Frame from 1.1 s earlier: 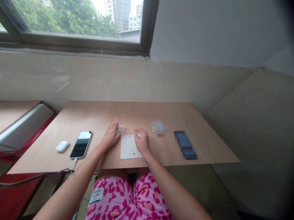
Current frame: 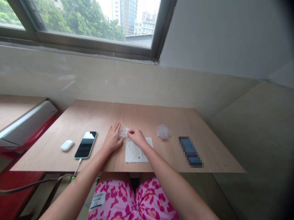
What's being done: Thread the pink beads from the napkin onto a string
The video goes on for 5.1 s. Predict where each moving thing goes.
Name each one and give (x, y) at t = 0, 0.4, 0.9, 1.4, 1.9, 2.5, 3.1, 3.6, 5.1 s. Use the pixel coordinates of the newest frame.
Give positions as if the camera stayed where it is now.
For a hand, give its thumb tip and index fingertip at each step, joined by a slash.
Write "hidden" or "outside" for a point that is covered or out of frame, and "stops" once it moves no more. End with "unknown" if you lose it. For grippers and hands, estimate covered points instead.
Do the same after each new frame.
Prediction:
small clear zip bag: hidden hidden (157, 131) (148, 161) (141, 171) (142, 177) (140, 178) (142, 178) (139, 181)
left hand: (121, 137)/(121, 125) (125, 138)/(121, 126) (133, 147)/(133, 140) (143, 164)/(142, 168) (141, 171)/(140, 173) (143, 178)/(142, 182) (141, 177)/(141, 182) (142, 175)/(141, 181) (146, 191)/(144, 170)
right hand: (128, 134)/(127, 135) (154, 131)/(154, 128) (160, 133)/(160, 134) (150, 158)/(149, 153) (146, 166)/(146, 165) (141, 174)/(141, 174) (139, 175)/(139, 175) (142, 175)/(139, 177) (142, 181)/(140, 186)

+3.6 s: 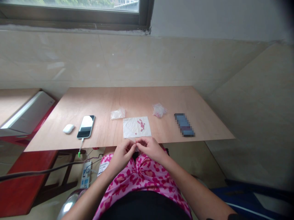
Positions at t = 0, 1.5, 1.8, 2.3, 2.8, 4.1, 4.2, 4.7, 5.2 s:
small clear zip bag: (136, 147) (134, 149) (135, 150) (134, 155) (135, 153) (133, 125) (134, 125) (134, 127) (136, 128)
left hand: (137, 144)/(136, 149) (140, 156)/(138, 141) (141, 155)/(142, 144) (141, 156)/(141, 160) (141, 160)/(141, 161) (132, 127)/(132, 123) (132, 127)/(133, 123) (132, 124)/(133, 121) (134, 121)/(135, 122)
right hand: (136, 144)/(134, 147) (137, 149)/(135, 153) (136, 151)/(135, 153) (137, 162)/(130, 159) (137, 161)/(131, 159) (147, 114)/(140, 114) stops

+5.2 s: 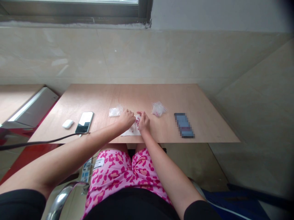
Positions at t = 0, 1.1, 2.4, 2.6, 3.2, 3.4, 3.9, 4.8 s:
small clear zip bag: (133, 126) (118, 109) (116, 111) stops
small clear zip bag: hidden hidden (141, 115) (132, 131) (128, 147) (130, 146) (128, 142) (129, 143)
left hand: (132, 119)/(132, 120) (117, 106)/(116, 100) (125, 138)/(128, 137) (124, 138)/(125, 141) (129, 143)/(125, 152) (130, 142)/(126, 150) (129, 143)/(127, 150) (128, 147)/(128, 141)
right hand: (144, 113)/(138, 113) (141, 113)/(137, 115) (145, 115)/(145, 116) (135, 129)/(137, 132) (128, 150)/(130, 153) (130, 149)/(129, 151) (128, 148)/(130, 149) (132, 144)/(128, 146)

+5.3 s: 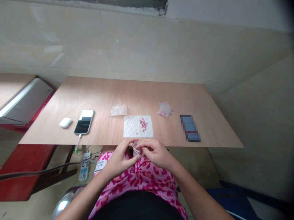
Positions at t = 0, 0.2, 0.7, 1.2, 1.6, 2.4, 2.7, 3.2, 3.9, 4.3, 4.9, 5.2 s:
small clear zip bag: (136, 150) (136, 149) (133, 155) (132, 152) (131, 151) (130, 153) (130, 151) (130, 152) (122, 136) (132, 123) (137, 126) (137, 126)
left hand: (140, 155)/(140, 141) (140, 154)/(141, 141) (142, 160)/(143, 150) (141, 159)/(141, 142) (140, 157)/(141, 146) (132, 158)/(134, 154) (130, 155)/(131, 151) (132, 156)/(133, 152) (131, 138)/(128, 137) (133, 128)/(133, 122) (135, 126)/(136, 121) (138, 125)/(135, 123)
right hand: (142, 148)/(135, 151) (140, 153)/(132, 150) (136, 160)/(130, 159) (138, 152)/(135, 155) (139, 158)/(137, 161) (139, 163)/(131, 161) (137, 164)/(129, 159) (137, 163)/(133, 162) (147, 132)/(143, 131) (152, 112)/(145, 111) stops

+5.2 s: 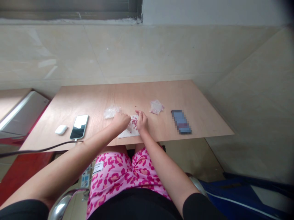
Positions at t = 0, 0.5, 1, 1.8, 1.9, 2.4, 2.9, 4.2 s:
small clear zip bag: (130, 126) (130, 125) (110, 112) hidden hidden hidden hidden hidden
small clear zip bag: hidden hidden hidden (156, 106) (156, 106) (155, 105) (148, 114) (127, 140)
left hand: (130, 125)/(128, 123) (129, 127)/(128, 122) (103, 100)/(105, 100) (120, 113)/(115, 104) (120, 112)/(115, 103) (116, 112)/(109, 101) (123, 117)/(122, 108) (128, 140)/(128, 143)
right hand: (141, 113)/(136, 112) (136, 99)/(134, 99) (127, 113)/(123, 112) (158, 107)/(159, 104) (158, 108)/(159, 104) (157, 102)/(156, 101) (151, 113)/(152, 111) (125, 146)/(128, 145)

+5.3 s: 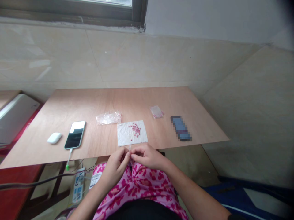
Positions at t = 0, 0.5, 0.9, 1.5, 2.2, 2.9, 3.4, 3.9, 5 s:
small clear zip bag: (130, 150) (129, 155) (128, 157) (126, 160) (128, 159) (129, 162) (129, 160) (127, 169) (127, 133)
left hand: (130, 153)/(129, 160) (128, 158)/(126, 164) (127, 155)/(123, 163) (135, 165)/(133, 147) (136, 166)/(135, 168) (128, 173)/(136, 162) (130, 171)/(133, 146) (133, 177)/(134, 170) (124, 135)/(124, 130)
right hand: (132, 157)/(133, 163) (134, 158)/(137, 162) (133, 158)/(129, 160) (132, 158)/(127, 161) (130, 165)/(129, 167) (136, 170)/(128, 159) (135, 166)/(127, 157) (130, 170)/(127, 171) (141, 120)/(135, 120)

